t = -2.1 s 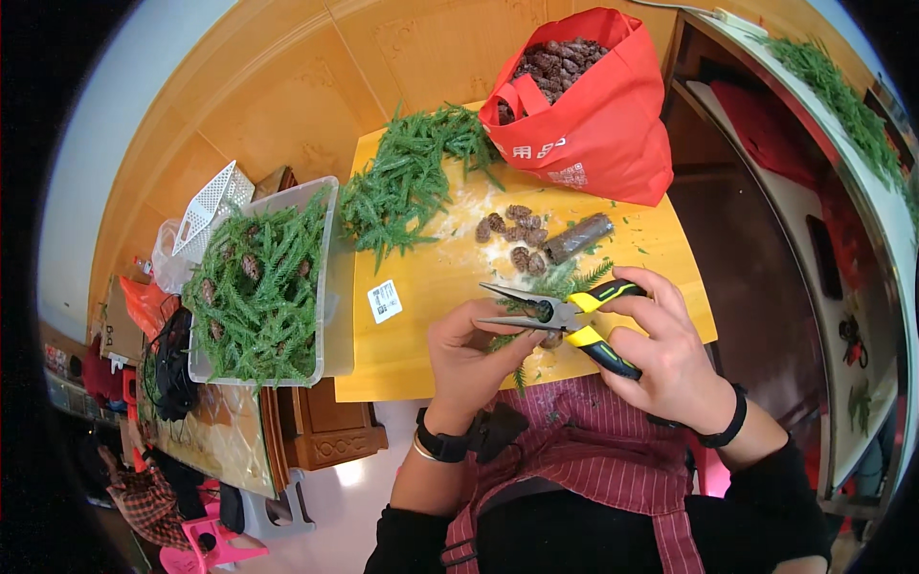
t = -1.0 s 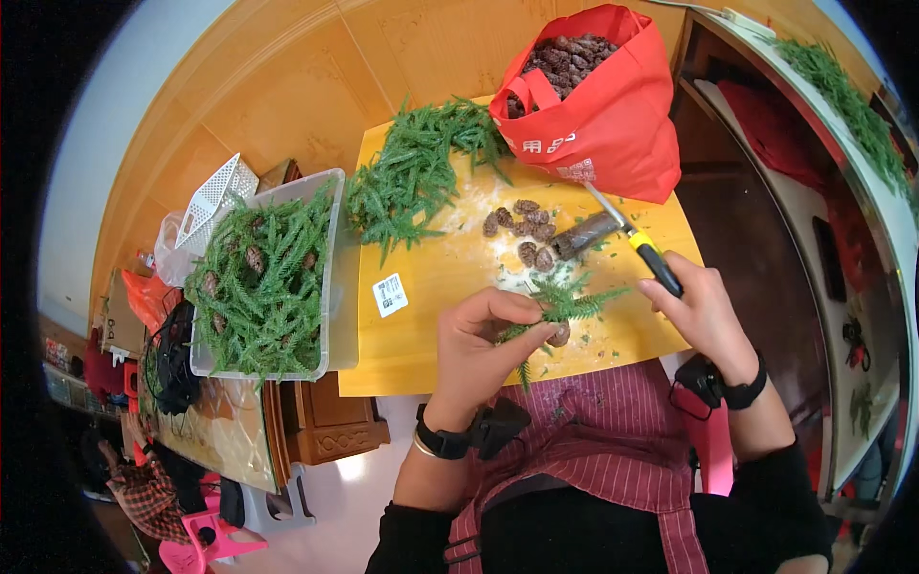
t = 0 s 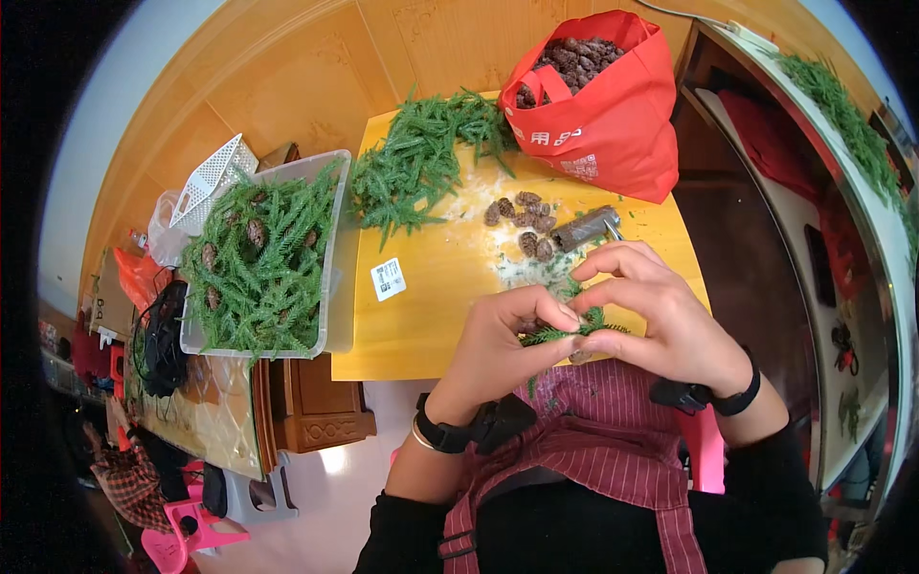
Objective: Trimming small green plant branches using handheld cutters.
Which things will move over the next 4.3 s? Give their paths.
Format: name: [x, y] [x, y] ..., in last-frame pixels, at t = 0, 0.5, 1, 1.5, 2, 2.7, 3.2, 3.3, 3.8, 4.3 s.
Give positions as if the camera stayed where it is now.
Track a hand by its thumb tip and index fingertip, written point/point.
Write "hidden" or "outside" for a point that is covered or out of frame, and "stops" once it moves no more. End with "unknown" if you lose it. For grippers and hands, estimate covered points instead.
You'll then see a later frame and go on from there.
green sprig with pine cone: [570, 329] [578, 347] [586, 352] [592, 332] [586, 330] [586, 345] [586, 347] [589, 347] [579, 333] [589, 306]
left hand: [574, 346]/[566, 329] [577, 353]/[569, 337] [581, 371]/[569, 343] [587, 362]/[577, 326] [580, 343]/[573, 302] [581, 338]/[577, 299] [584, 335]/[582, 304] [584, 333]/[581, 305] [590, 341]/[577, 300] [592, 330]/[587, 303]
right hand: [594, 343]/[591, 309] [594, 356]/[589, 325] [594, 346]/[597, 328] [602, 317]/[607, 305] [613, 305]/[612, 296] [614, 322]/[603, 287] [611, 318]/[609, 307] [613, 317]/[610, 307] [605, 297]/[614, 289] [603, 293]/[614, 285]

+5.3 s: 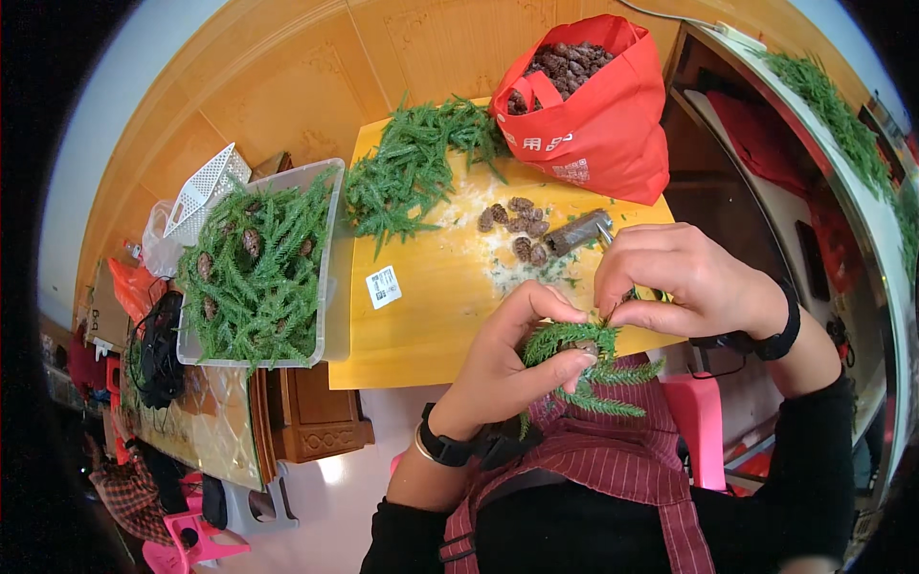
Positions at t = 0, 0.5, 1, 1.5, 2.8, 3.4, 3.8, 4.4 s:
yellow and black needle-nose pliers: [609, 240] [609, 240] [625, 262] [693, 234] [650, 308] [643, 330] [638, 317] [637, 320]
green sprig with pine cone: [583, 357] [573, 329] [579, 337] [566, 320] [538, 276] [539, 353] [552, 325] [551, 334]
left hand: [584, 358]/[575, 322] [566, 330]/[565, 310] [570, 341]/[557, 305] [555, 331]/[543, 295] [556, 323]/[562, 311] [550, 342]/[568, 302] [571, 326]/[545, 298] [546, 313]/[539, 292]
right hand: [616, 320]/[621, 307] [630, 278]/[626, 248] [640, 305]/[644, 251] [719, 268]/[703, 249] [673, 372]/[703, 346] [666, 384]/[692, 350] [659, 379]/[689, 349] [662, 389]/[673, 360]

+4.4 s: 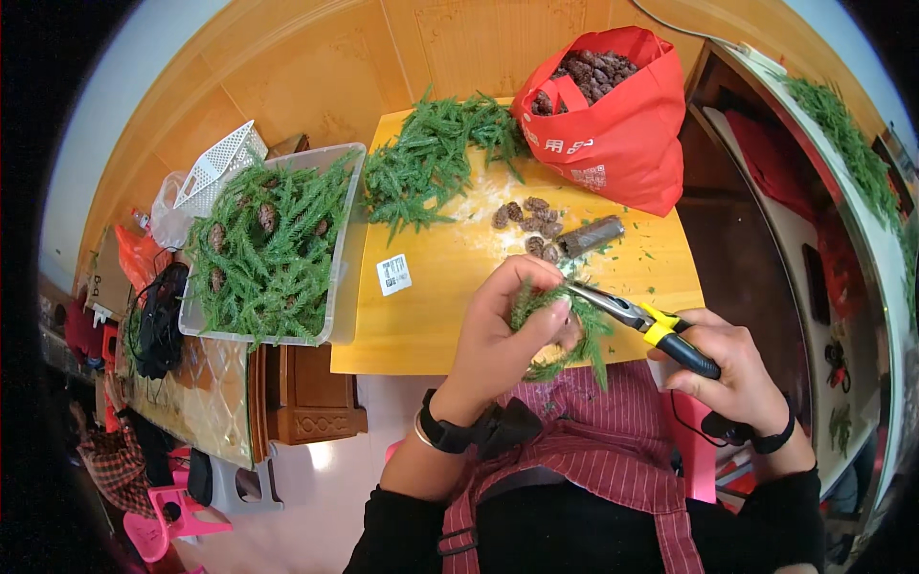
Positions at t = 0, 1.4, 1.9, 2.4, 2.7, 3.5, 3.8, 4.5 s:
green sprig with pine cone: [563, 330] [558, 341] [549, 360] [547, 367] [550, 367] [549, 358] stops
left hand: [560, 309]/[554, 288] [556, 315]/[557, 298] [558, 323]/[575, 310] [560, 324]/[574, 328] [562, 327]/[567, 326] [552, 313]/[563, 303] stops
right hand: [665, 393]/[677, 366] [673, 389]/[693, 352] [670, 389]/[675, 348] [661, 385]/[667, 345] [664, 384]/[675, 348] [662, 384]/[662, 343] [660, 382]/[664, 346] [660, 386]/[657, 350]

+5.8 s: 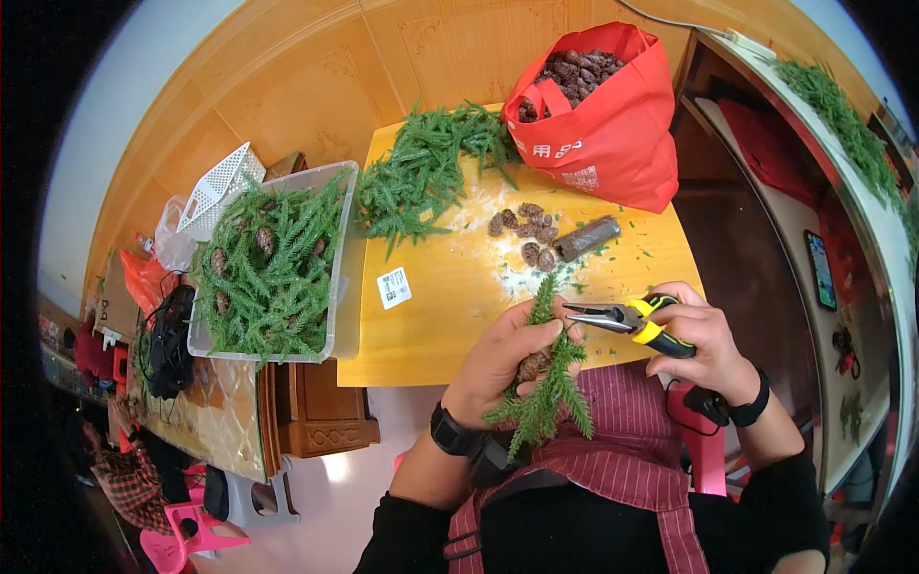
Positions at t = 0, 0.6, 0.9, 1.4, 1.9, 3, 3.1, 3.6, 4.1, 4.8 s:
yellow and black needle-nose pliers: [635, 321] [638, 321] [630, 318] [621, 312] [617, 313] [609, 215] [615, 219] [629, 255] [613, 290] [613, 294]
green sprig with pine cone: [543, 367] [542, 370] [549, 363] [567, 359] [568, 358] [527, 327] [527, 331] [534, 304] [523, 305] [523, 311]
left hand: [550, 321]/[561, 323] [547, 325]/[563, 309] [549, 319]/[558, 307] [568, 317]/[579, 310] [571, 313]/[580, 309] [513, 291]/[516, 290] [511, 293]/[513, 289] [517, 296]/[512, 268] [521, 299]/[515, 269] [529, 307]/[521, 279]
right hand: [646, 381]/[657, 346] [641, 373]/[657, 339] [645, 386]/[643, 349] [646, 371]/[619, 342] [638, 370]/[620, 353] [635, 299]/[609, 267] [634, 299]/[616, 262] [647, 314]/[633, 288] [639, 338]/[639, 314] [642, 344]/[639, 320]

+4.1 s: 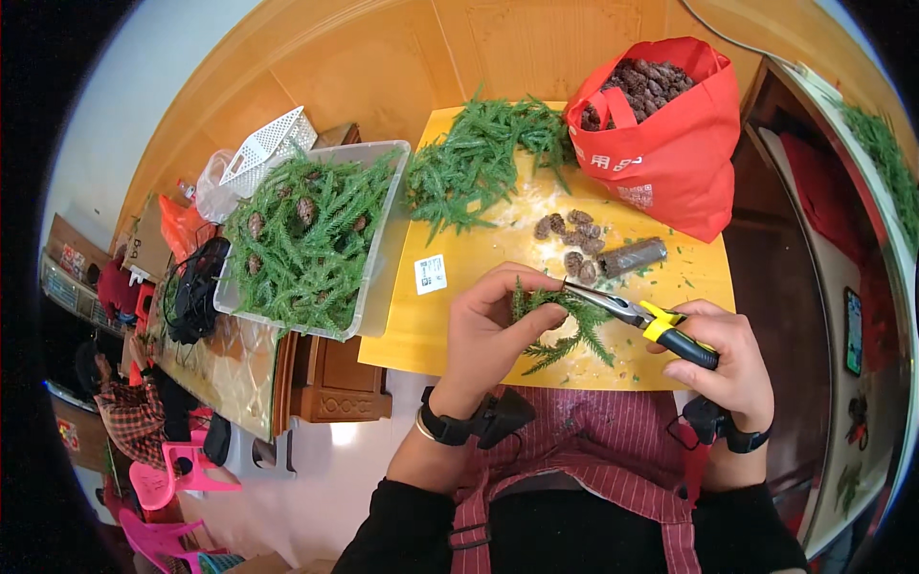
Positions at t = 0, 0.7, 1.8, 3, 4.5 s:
yellow and black needle-nose pliers: [649, 321] [649, 325] [669, 374] [672, 348] [686, 355]
green sprig with pine cone: [557, 321] [556, 328] [562, 344] [569, 359] [564, 353]
left hand: [556, 315]/[555, 284] [563, 325]/[560, 296] [574, 354]/[573, 328] [571, 357]/[562, 329] [582, 369]/[574, 338]
right hand: [666, 376]/[671, 350] [667, 383]/[669, 356] [701, 419]/[702, 413] [682, 420]/[710, 372] [697, 396]/[731, 364]

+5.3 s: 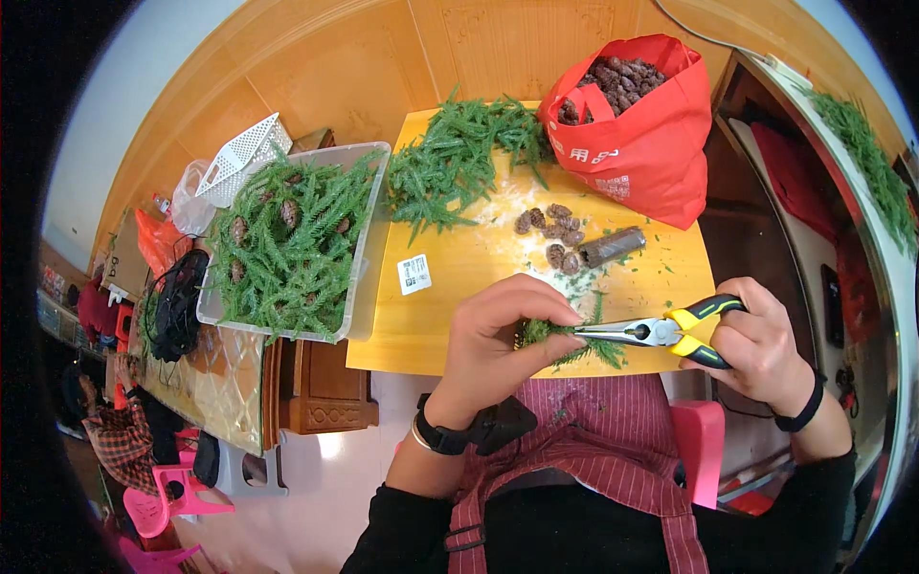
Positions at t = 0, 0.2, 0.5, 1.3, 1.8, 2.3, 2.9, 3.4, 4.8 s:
yellow and black needle-nose pliers: [672, 331] [666, 324] [665, 319] [661, 324] [686, 320] [677, 269] [661, 290] [673, 298] [673, 298]
green sprig with pine cone: [567, 337] [564, 338] [571, 341] [574, 341] [570, 330] [593, 315] [240, 259] hidden hidden
left hand: [578, 348]/[571, 322] [577, 343]/[569, 314] [577, 345]/[567, 312] [580, 343]/[573, 306] [585, 344]/[577, 309] [583, 338]/[583, 328] [222, 242]/[220, 238] [222, 232]/[212, 222] unknown
right hand: [688, 373]/[720, 344] [681, 382]/[705, 343] [683, 393]/[697, 343] [680, 389]/[689, 344] [696, 386]/[705, 341] [690, 314]/[699, 301] [665, 322]/[665, 287] [640, 354]/[634, 316] [828, 301]/[806, 292]

